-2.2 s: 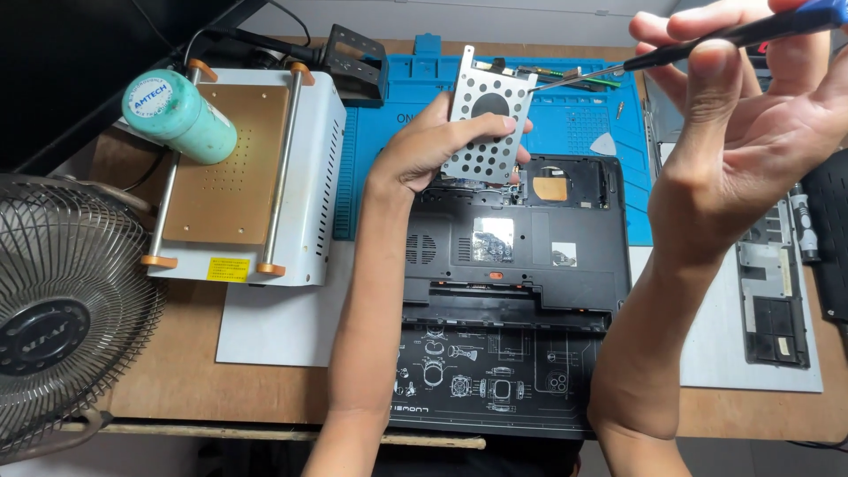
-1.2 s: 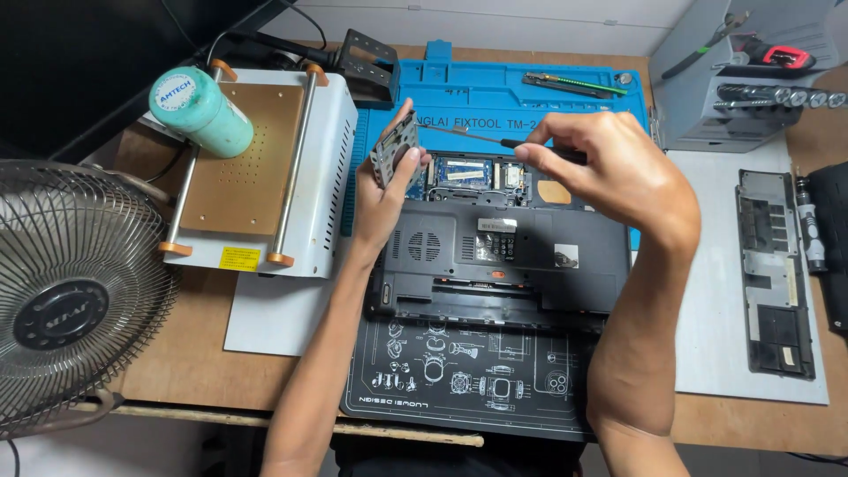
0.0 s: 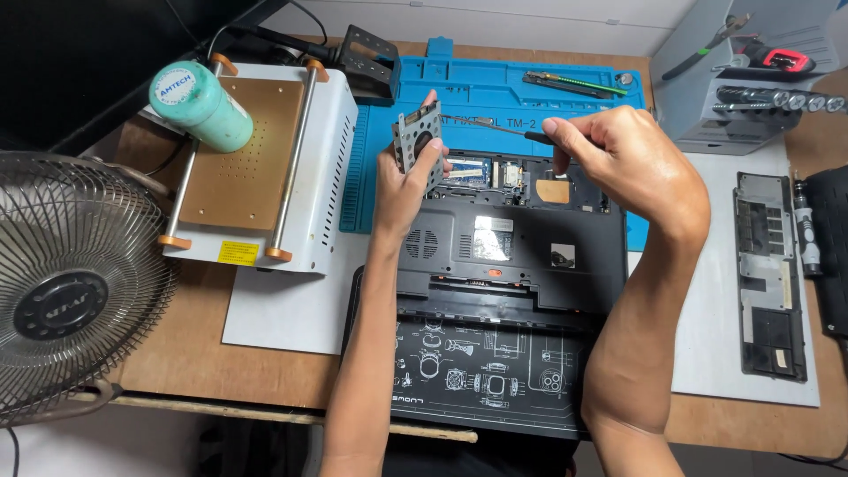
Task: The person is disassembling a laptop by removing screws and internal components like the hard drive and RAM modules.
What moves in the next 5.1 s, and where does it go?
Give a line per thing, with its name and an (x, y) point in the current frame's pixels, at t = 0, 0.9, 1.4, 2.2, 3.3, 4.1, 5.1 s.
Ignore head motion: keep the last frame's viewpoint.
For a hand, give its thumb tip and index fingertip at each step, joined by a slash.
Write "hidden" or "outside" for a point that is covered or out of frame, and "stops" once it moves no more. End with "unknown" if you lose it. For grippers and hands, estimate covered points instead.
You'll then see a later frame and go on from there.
hard drive in perforated metal caddy: (421, 143) (411, 142) (406, 143) (426, 102) (432, 90) (441, 85) (433, 114)
screwdriver with black and blue handle: (537, 136) (518, 139) (515, 144) (544, 123) (552, 125) (563, 123) (567, 121)
left hand: (438, 142)/(429, 98) (427, 147)/(423, 105) (424, 147)/(418, 107) (442, 110)/(437, 60) (449, 96)/(452, 59) (457, 92)/(450, 105) (451, 103)/(428, 44)
right hand: (549, 123)/(565, 185) (518, 129)/(564, 163) (513, 139)/(552, 171) (558, 114)/(550, 155) (540, 136)/(564, 133) (557, 132)/(577, 131) (564, 130)/(573, 126)

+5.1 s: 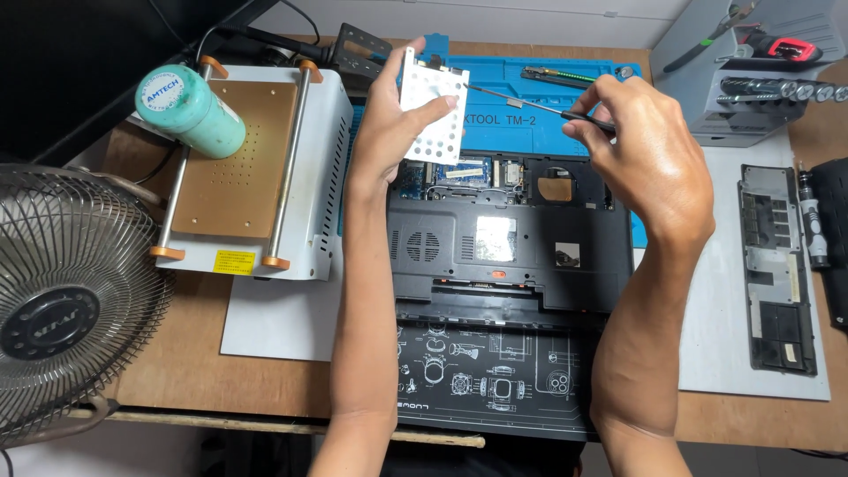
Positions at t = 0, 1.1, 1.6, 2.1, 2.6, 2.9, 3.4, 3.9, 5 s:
hard drive in perforated metal caddy: (433, 111) (447, 124) (469, 129) (469, 129) (469, 129) (466, 129) (436, 97) (404, 70) (438, 58)
screwdriver with black and blue handle: (572, 117) (575, 109) (551, 108) (549, 110) (549, 109) (547, 110) (563, 94) (545, 109) (543, 128)
left hand: (452, 100)/(427, 39) (468, 93)/(474, 91) (497, 100)/(498, 105) (497, 100)/(499, 104) (494, 95)/(494, 110) (494, 97)/(491, 112) (432, 74)/(373, 31) (413, 68)/(374, 34) (448, 66)/(442, 47)
right hand: (570, 126)/(579, 122) (571, 117)/(580, 113) (546, 123)/(558, 110) (546, 128)/(558, 113) (548, 126)/(555, 113) (547, 127)/(553, 116) (564, 104)/(569, 98) (542, 121)/(548, 115) (554, 113)/(565, 177)

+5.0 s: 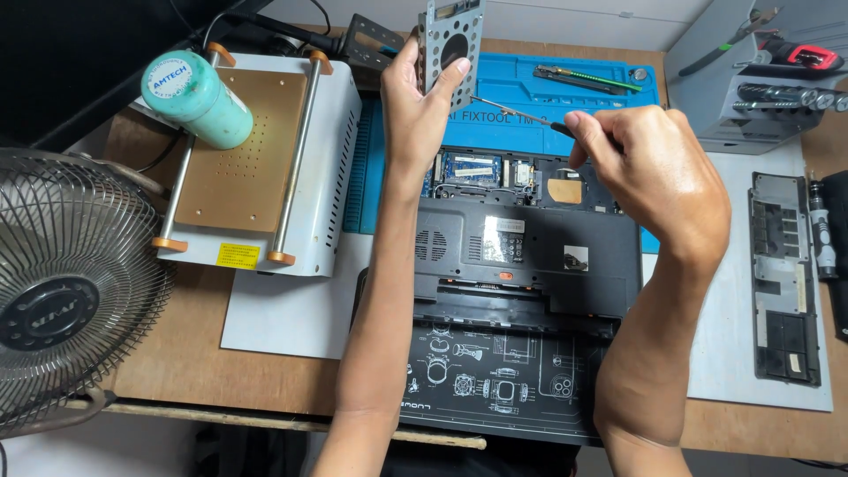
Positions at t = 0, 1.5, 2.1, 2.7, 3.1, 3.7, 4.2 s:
hard drive in perforated metal caddy: (453, 53) (448, 62) (447, 61) (448, 64) (456, 66) (461, 73) (464, 75)
screwdriver with black and blue handle: (559, 129) (547, 141) (553, 144) (552, 143) (555, 146) (559, 151) (566, 152)
left hand: (464, 61)/(458, 42) (458, 67)/(454, 40) (458, 68)/(451, 39) (457, 70)/(455, 47) (465, 73)/(465, 52) (471, 80)/(471, 56) (473, 80)/(473, 54)
right hand: (572, 114)/(580, 179) (541, 151)/(568, 158) (545, 162)/(571, 157) (542, 162)/(560, 150) (541, 159)/(557, 160) (548, 165)/(562, 164) (549, 166)/(569, 168)

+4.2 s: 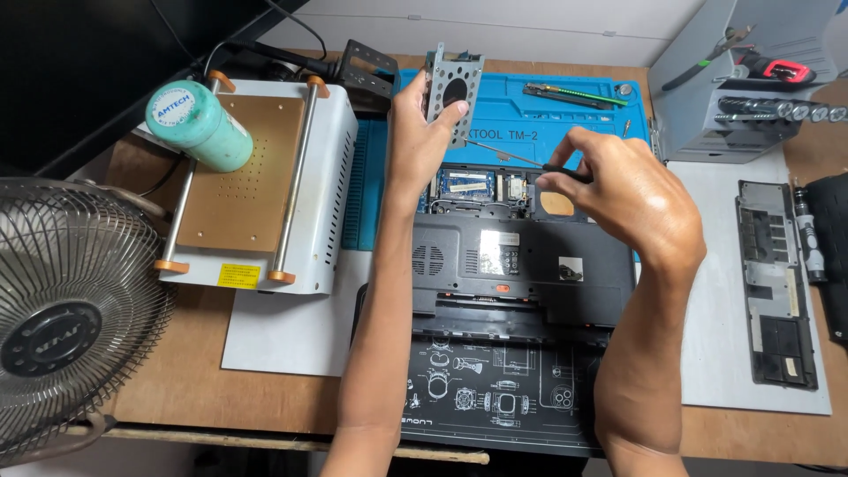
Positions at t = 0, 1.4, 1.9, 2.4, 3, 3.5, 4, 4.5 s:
hard drive in perforated metal caddy: (454, 98) (455, 115) (464, 120) (463, 119) (463, 118) (461, 118) (479, 124) (481, 126)
screwdriver with black and blue handle: (555, 170) (596, 136) (590, 138) (588, 135) (588, 133) (591, 126) (558, 126) (561, 127)
left hand: (464, 103)/(463, 78) (464, 108)/(479, 87) (489, 118)/(495, 109) (489, 119)/(493, 104) (482, 106)/(490, 106) (479, 103)/(486, 106) (504, 111)/(508, 115) (504, 109)/(510, 115)
right hand: (539, 183)/(558, 185) (588, 144)/(591, 139) (581, 143)/(586, 140) (582, 139)/(584, 138) (582, 140)/(585, 138) (595, 135)/(590, 125) (563, 138)/(559, 128) (563, 139)/(560, 128)

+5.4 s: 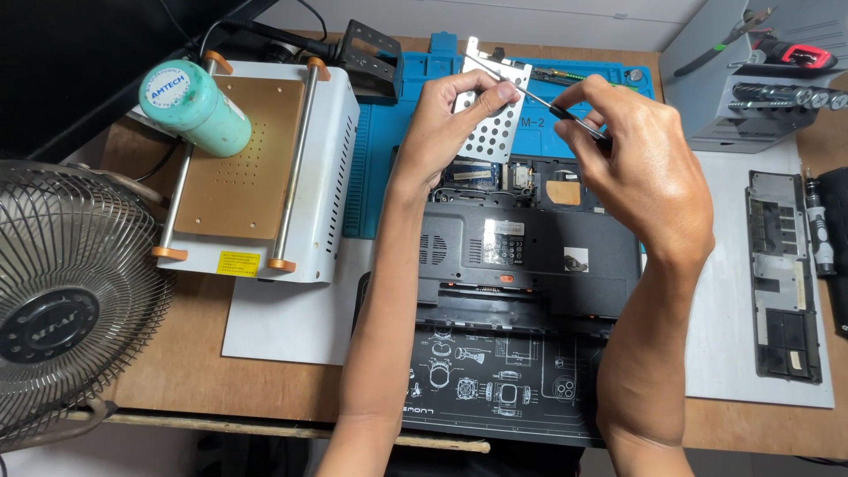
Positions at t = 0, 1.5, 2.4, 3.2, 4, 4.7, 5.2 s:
hard drive in perforated metal caddy: (492, 109) (470, 104) (474, 95) (465, 93) (469, 91) stops
screwdriver with black and blue handle: (560, 113) (560, 108) (568, 120) (563, 125) (565, 121) (568, 128) (571, 130)
left hand: (513, 90)/(522, 98) (473, 94)/(455, 52) (480, 104)/(471, 91) (470, 106)/(460, 105) (475, 104)/(460, 108) stops
right hand: (563, 125)/(561, 114) (558, 113)/(564, 117) (582, 109)/(586, 179) (552, 137)/(599, 144) (576, 116)/(576, 155) (565, 148)/(591, 138) (555, 138)/(585, 139)

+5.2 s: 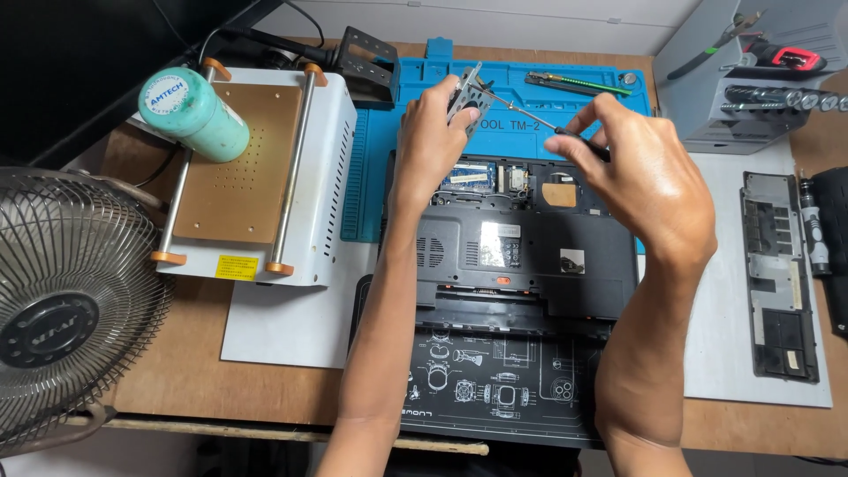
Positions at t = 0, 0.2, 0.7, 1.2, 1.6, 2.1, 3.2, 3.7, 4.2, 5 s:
hard drive in perforated metal caddy: (469, 99) (472, 99) (471, 113) (466, 110) (466, 115) (470, 114) (492, 120) (496, 119) (482, 97) (440, 95)
screwdriver with black and blue handle: (564, 134) (565, 128) (586, 116) (581, 121) (583, 121) (585, 111) (567, 112) (557, 118) (588, 92) (601, 82)
left hand: (474, 112)/(459, 116) (478, 109)/(462, 114) (471, 83)/(478, 53) (466, 81)/(447, 48) (471, 84)/(466, 70) (475, 84)/(479, 90) (501, 101)/(502, 80) (512, 96)/(503, 101) (487, 107)/(456, 71) (432, 62)/(446, 69)
right hand: (548, 141)/(579, 143) (567, 132)/(574, 139) (587, 118)/(597, 129) (581, 123)/(588, 132) (585, 125)/(588, 132) (593, 111)/(594, 127) (579, 107)/(574, 129) (570, 112)/(562, 147) (602, 82)/(582, 115) (609, 79)/(601, 107)

